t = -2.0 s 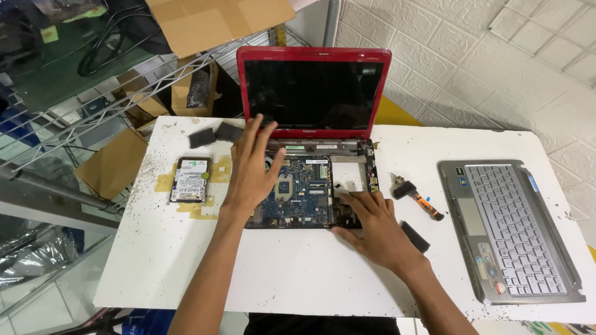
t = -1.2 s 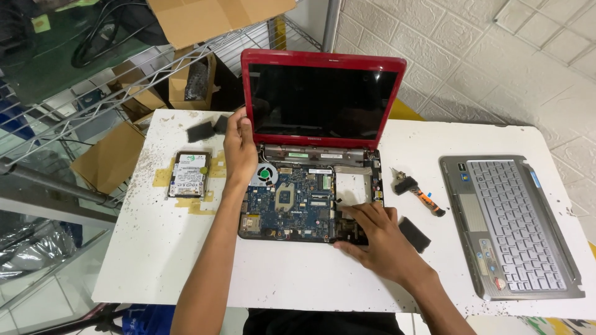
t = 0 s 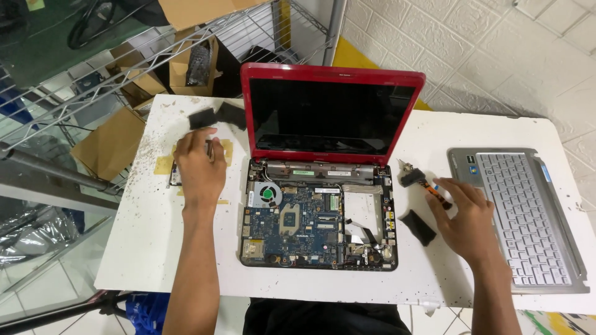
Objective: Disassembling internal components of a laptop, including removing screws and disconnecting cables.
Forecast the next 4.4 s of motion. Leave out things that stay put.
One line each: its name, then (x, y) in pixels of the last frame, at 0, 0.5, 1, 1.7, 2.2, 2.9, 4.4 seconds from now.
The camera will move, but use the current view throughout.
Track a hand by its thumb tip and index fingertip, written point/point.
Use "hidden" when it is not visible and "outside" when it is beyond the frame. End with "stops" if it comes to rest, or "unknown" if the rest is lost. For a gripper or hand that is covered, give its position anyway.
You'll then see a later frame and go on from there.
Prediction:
orange and black screwdriver: (432, 192) (432, 192) (431, 190) (457, 190) (458, 188) (452, 194) (447, 193)
small black foam piece: (412, 178) (412, 178) (412, 178) (442, 182) (423, 177) stops
left hand: (214, 142)/(216, 132) (240, 154)/(240, 145) (240, 151)/(244, 138) (252, 146)/(248, 129) (257, 148)/(258, 135) (259, 149)/(263, 138) (270, 155)/(275, 147)
right hand: (429, 198)/(435, 180) (419, 197)/(424, 177) (421, 189)/(429, 176) (449, 192)/(460, 184) (443, 189)/(456, 178) (440, 185)/(433, 197) (431, 187)/(436, 201)

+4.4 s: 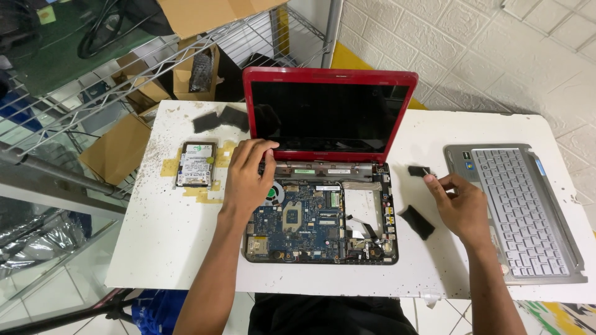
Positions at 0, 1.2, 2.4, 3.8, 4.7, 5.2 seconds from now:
orange and black screwdriver: (441, 185) (441, 185) (426, 194) (424, 193) stops
left hand: (271, 152)/(276, 144) (292, 188)/(287, 189) (294, 190)/(287, 189) (290, 194)/(286, 191) (293, 194)/(286, 189) (304, 185)/(300, 183)
right hand: (426, 180)/(432, 194) (431, 183)/(434, 185) (417, 191)/(426, 186) (449, 183)/(457, 173) (429, 186)/(432, 180) (420, 190)/(426, 180)

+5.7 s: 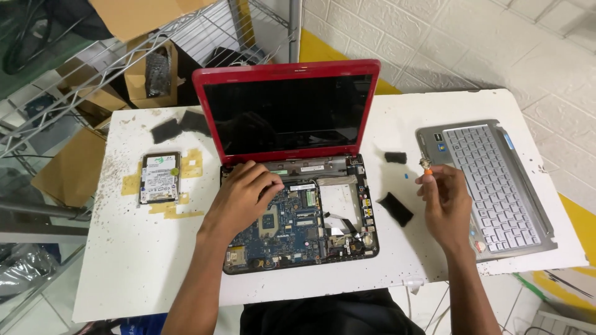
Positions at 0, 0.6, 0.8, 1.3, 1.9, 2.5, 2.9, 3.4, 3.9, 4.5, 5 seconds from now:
orange and black screwdriver: (429, 176) (418, 202) (416, 200) (426, 202) (414, 197) (407, 195) (404, 195) (406, 195) stops
left hand: (283, 187)/(277, 189) (333, 163)/(352, 156) (318, 165)/(345, 139) (256, 170)/(270, 150) (224, 186)/(230, 173) (222, 198)/(223, 191) (215, 195)/(217, 183) (217, 196)/(219, 180) (217, 199)/(228, 180) stops
right hand: (428, 176)/(430, 169) (414, 199)/(407, 180) (415, 201)/(407, 176) (432, 200)/(414, 179) (419, 193)/(406, 174) (414, 192)/(402, 174) (411, 193)/(400, 173) (413, 194)/(401, 175) (415, 194)/(404, 174) stops

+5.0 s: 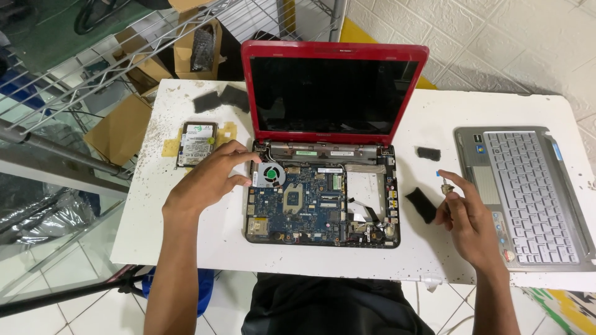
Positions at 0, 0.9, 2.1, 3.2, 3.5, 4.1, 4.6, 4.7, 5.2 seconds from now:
orange and black screwdriver: (448, 195) (447, 197) (424, 234) (393, 250) (390, 247) (387, 247) (385, 247) (385, 246) (390, 233)
left hand: (248, 183)/(260, 166) (249, 175)/(254, 165) (403, 231)/(405, 216) (372, 245)/(376, 243) (371, 241)/(376, 240) (367, 241)/(374, 239) (360, 239)/(370, 238) (363, 237)/(370, 239) (321, 212)/(327, 196)
right hand: (453, 195)/(443, 173) (452, 196)/(440, 175) (411, 241)/(415, 221) (386, 258)/(378, 240) (385, 257)/(377, 238) (379, 256)/(372, 239) (377, 256)/(370, 238) (379, 256)/(371, 238) (391, 246)/(380, 221)

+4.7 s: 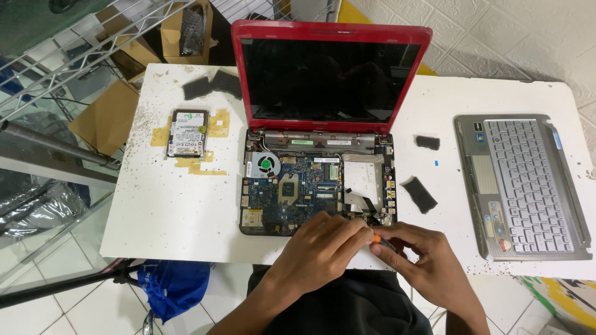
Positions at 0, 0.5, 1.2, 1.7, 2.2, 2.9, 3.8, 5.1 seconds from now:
orange and black screwdriver: (380, 240) (386, 227) (411, 215) (428, 208) (429, 208) (413, 199) (354, 207) (353, 206)
left hand: (357, 231)/(365, 233) (315, 204)/(321, 188) (287, 186)/(295, 161) (343, 216)/(345, 192) (348, 212)/(347, 205) (336, 211)/(340, 203) (330, 208)/(328, 203) (327, 210)/(330, 205)
right hand: (373, 250)/(366, 231) (386, 240)/(375, 214) (414, 226)/(404, 209) (430, 217)/(422, 204) (430, 217)/(422, 205) (394, 213)/(407, 196) (353, 213)/(345, 204) (351, 213)/(345, 199)

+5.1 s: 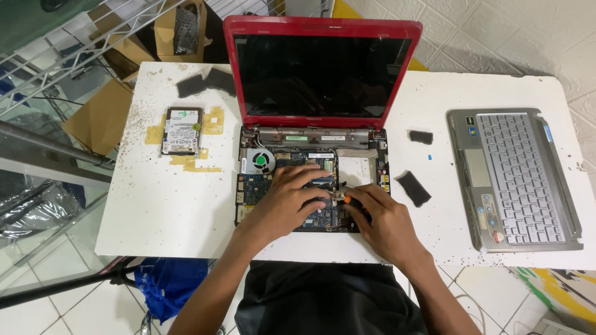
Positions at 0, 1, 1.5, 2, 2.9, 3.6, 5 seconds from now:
orange and black screwdriver: (350, 200) (359, 204) (356, 204) (388, 194) (402, 193) stops
left hand: (325, 204)/(327, 199) (315, 198)/(317, 196) (289, 191)/(293, 186) (278, 228)/(276, 228) (278, 226)/(271, 235) (282, 225)/(271, 235) (284, 223)/(273, 231)
right hand: (348, 207)/(343, 193) (353, 210)/(352, 195) (352, 209)/(350, 196) (372, 200)/(379, 191) (388, 195)/(393, 188) (393, 197)/(398, 192) (393, 196)/(397, 192)

